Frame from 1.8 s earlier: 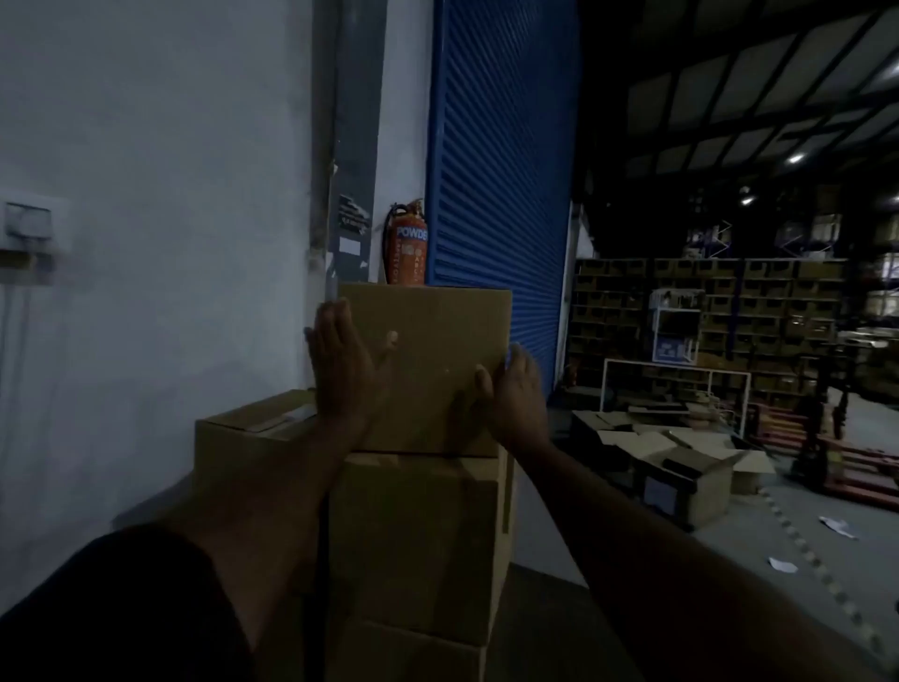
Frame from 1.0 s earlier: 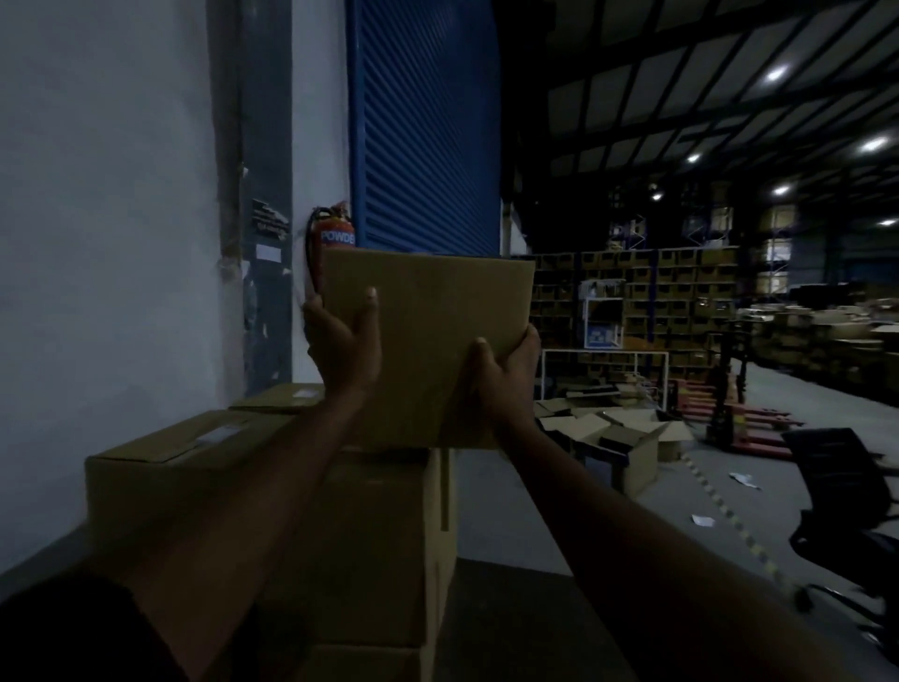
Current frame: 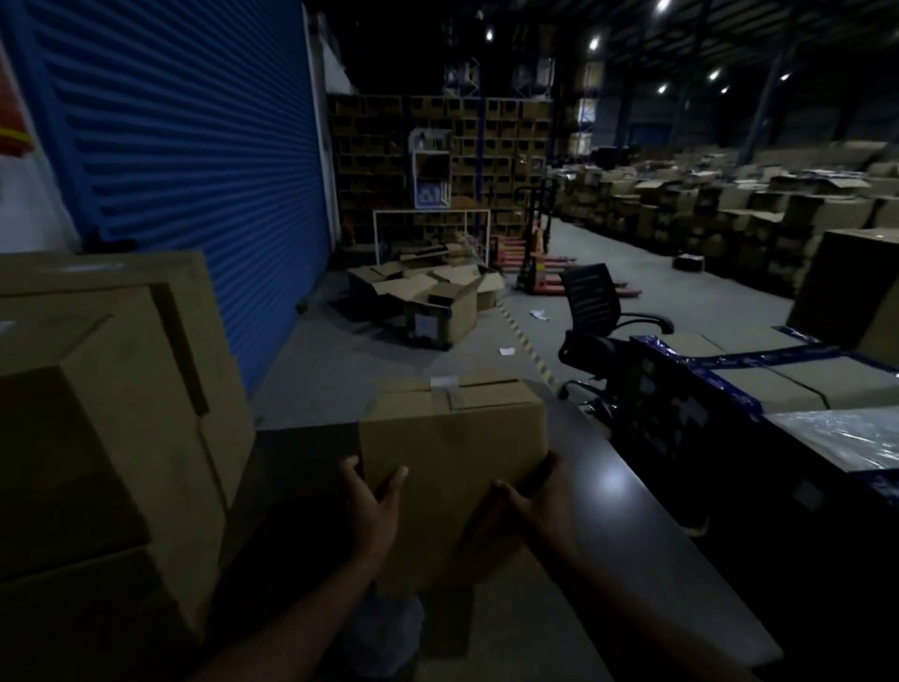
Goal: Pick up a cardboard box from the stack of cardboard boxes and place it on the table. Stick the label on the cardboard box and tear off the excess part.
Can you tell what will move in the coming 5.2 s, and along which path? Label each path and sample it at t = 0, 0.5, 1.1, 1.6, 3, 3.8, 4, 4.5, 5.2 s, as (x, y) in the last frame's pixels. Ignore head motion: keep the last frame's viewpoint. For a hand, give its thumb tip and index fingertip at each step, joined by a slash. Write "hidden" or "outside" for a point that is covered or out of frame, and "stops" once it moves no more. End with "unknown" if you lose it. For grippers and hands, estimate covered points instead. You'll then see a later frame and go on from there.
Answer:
cardboard box: (454, 478) (459, 482) (460, 475) (479, 464) (477, 465) (548, 481) stops
white barcode label: (445, 382) (445, 382) (445, 382) (445, 382) (445, 382) (509, 418) (508, 424) (507, 428) (511, 431)
left hand: (402, 472)/(364, 456) (377, 490)/(371, 479) (438, 475)/(406, 451) (447, 407)/(410, 386) (432, 404)/(419, 405) (498, 440)/(482, 445) stops
right hand: (496, 485)/(534, 455) (557, 484)/(545, 480) (516, 438)/(509, 429) (462, 424)/(466, 420) (474, 422)/(477, 406) (519, 436)/(516, 435) (519, 443)/(515, 436) (522, 445)/(513, 435) (526, 447)/(522, 445)

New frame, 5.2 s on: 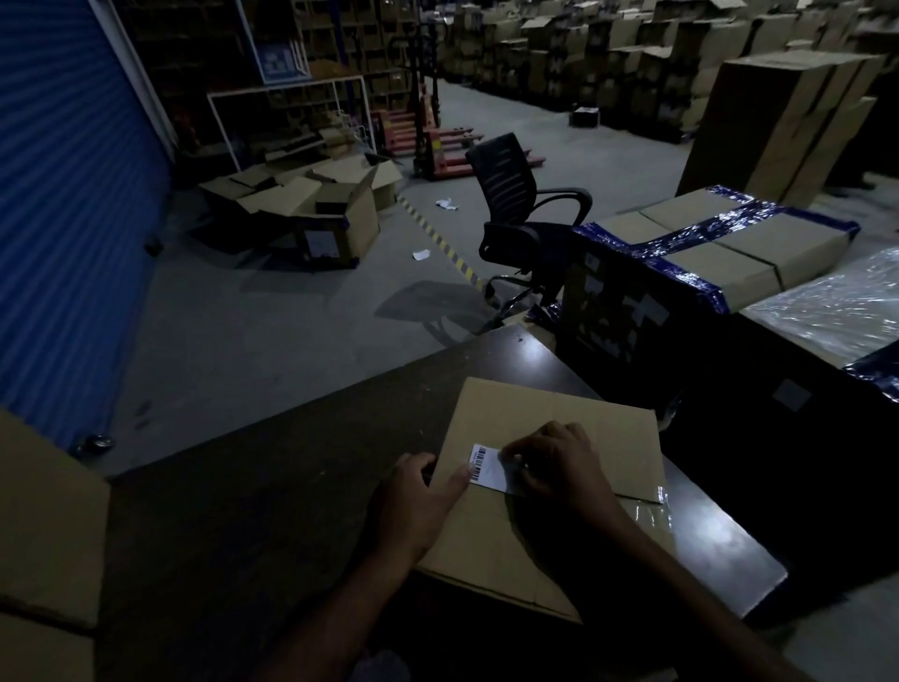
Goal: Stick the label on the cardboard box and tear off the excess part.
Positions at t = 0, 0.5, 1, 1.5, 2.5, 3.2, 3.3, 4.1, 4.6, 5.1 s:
cardboard box: (545, 503) (545, 506) (546, 506) (546, 505) (525, 513) (536, 503) stops
white barcode label: (492, 468) (494, 470) (496, 469) (499, 470) (488, 481) (498, 488) stops
left hand: (468, 459)/(447, 461) (467, 462)/(446, 463) (471, 461)/(448, 464) (471, 460)/(449, 460) (454, 491)/(431, 494) (489, 489)/(424, 409) stops
right hand: (509, 462)/(500, 457) (521, 469)/(513, 458) (523, 473)/(518, 456) (530, 471)/(525, 457) (588, 495)/(574, 476) (520, 473)/(519, 459) (516, 474)/(515, 459) (523, 480)/(522, 463) (522, 486)/(520, 470) (522, 494)/(527, 474)

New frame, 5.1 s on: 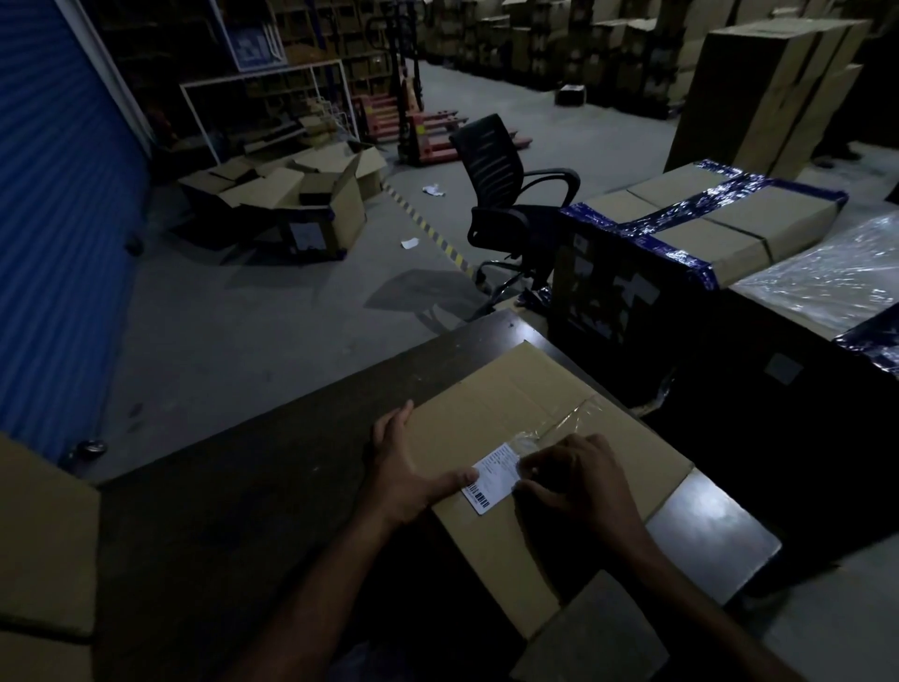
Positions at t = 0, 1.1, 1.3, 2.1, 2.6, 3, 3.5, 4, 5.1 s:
cardboard box: (534, 492) (511, 492) (511, 494) (505, 495) (507, 495) (507, 491) (501, 499) (504, 493) (505, 492)
white barcode label: (492, 478) (521, 489) (521, 489) (522, 495) (523, 494) (521, 487) (544, 479) (523, 465) (524, 470)
left hand: (476, 477)/(410, 398) (477, 506)/(399, 434) (469, 481)/(394, 410) (505, 478)/(448, 405) (505, 477)/(450, 406) (497, 425)/(452, 388) (488, 458)/(405, 394) (507, 469)/(423, 395) (508, 472)/(430, 404)
right hand: (514, 483)/(519, 463) (543, 430)/(537, 426) (535, 429)/(530, 426) (534, 472)/(532, 461) (547, 469)/(550, 458) (556, 487)/(557, 468) (554, 433)/(549, 435) (526, 464)/(529, 446) (526, 446)/(529, 438)

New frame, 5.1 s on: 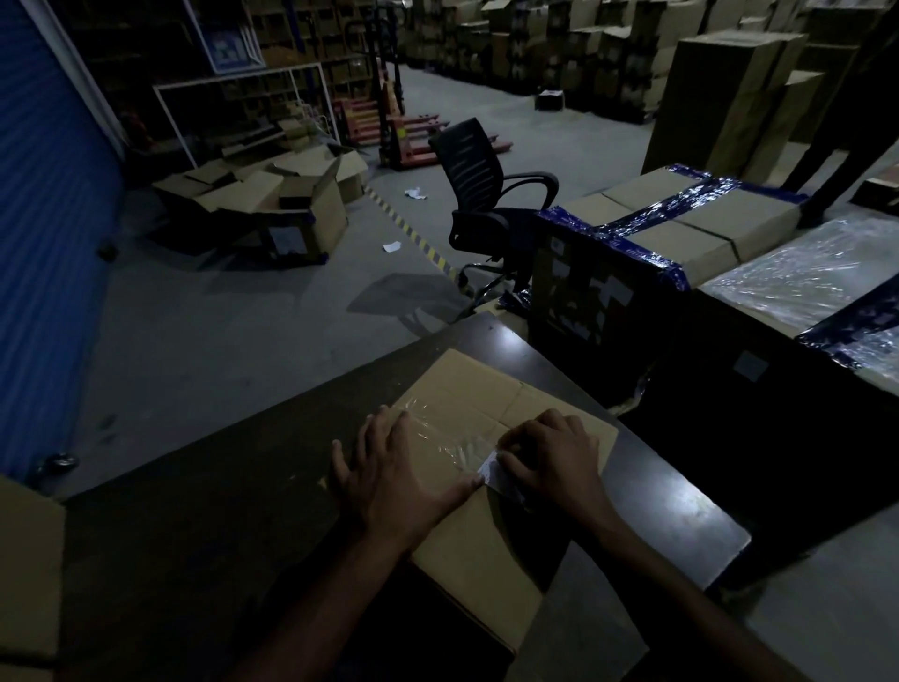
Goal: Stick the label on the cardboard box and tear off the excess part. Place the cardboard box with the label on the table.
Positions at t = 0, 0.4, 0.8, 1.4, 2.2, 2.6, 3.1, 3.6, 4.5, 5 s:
white barcode label: (496, 472) (494, 470) (493, 470) (492, 469) (509, 473) (548, 471) (658, 606) outside hidden hidden
left hand: (479, 475)/(402, 408) (477, 475)/(399, 406) (479, 475)/(404, 408) (475, 475)/(403, 411) (478, 480)/(403, 404) (465, 466)/(406, 408) (578, 519)/(555, 468) outside outside (630, 560)/(611, 532)
right hand: (497, 448)/(501, 440) (503, 450)/(500, 439) (505, 450)/(501, 438) (503, 440)/(508, 435) (522, 455)/(516, 437) (567, 468)/(561, 483) (681, 609)/(674, 622) outside outside (669, 515)/(665, 512)

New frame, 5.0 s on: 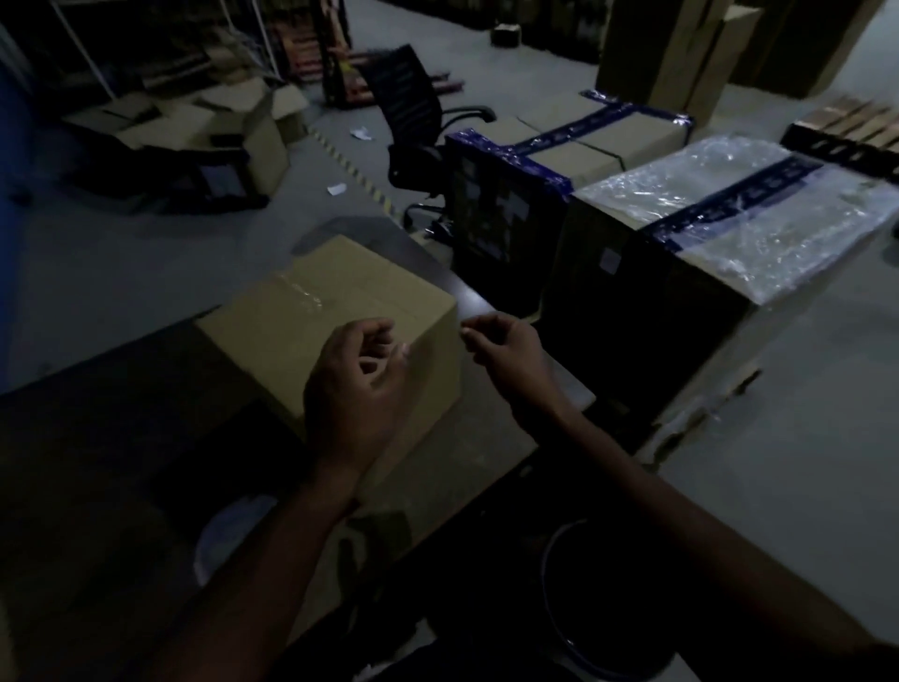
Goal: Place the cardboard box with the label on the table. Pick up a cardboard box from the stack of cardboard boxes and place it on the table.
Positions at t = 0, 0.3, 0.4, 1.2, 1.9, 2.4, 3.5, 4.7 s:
cardboard box: (344, 352) (341, 353) (337, 352) (356, 271) (359, 211) (364, 203) hidden (318, 193)
left hand: (401, 343)/(391, 327) (358, 390)/(334, 354) (356, 400)/(335, 361) (278, 261)/(260, 257) (313, 214)/(298, 225) (295, 219)/(279, 221) unknown
right hand: (465, 334)/(461, 332) (413, 303)/(409, 297) (409, 298)/(407, 292) (403, 233)/(422, 229) (407, 182)/(417, 176) (378, 194)/(385, 173) outside outside

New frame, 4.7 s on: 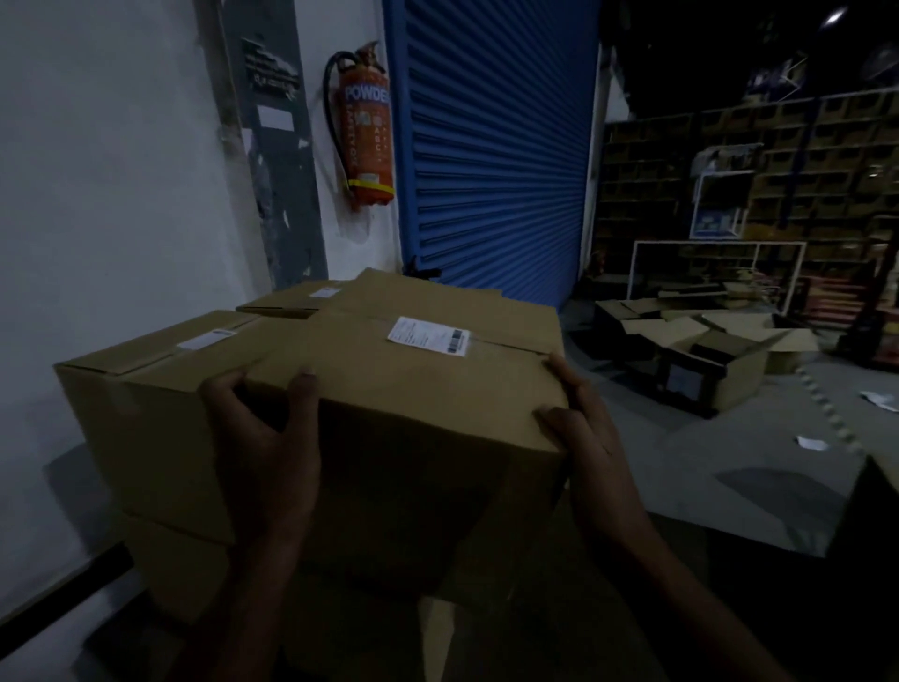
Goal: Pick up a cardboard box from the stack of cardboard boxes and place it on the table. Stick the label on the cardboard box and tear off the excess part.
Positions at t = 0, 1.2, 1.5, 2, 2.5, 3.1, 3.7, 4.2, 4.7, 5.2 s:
cardboard box: (414, 429) outside outside outside stops
left hand: (302, 363)/(247, 357) outside/(760, 675) outside/(813, 622) outside/(825, 640) outside/(830, 648) outside/(834, 655) outside/(833, 653) outside/(835, 658) outside/(835, 661) outside/(837, 661)
right hand: (546, 404)/(553, 349) outside outside outside outside outside outside outside outside outside

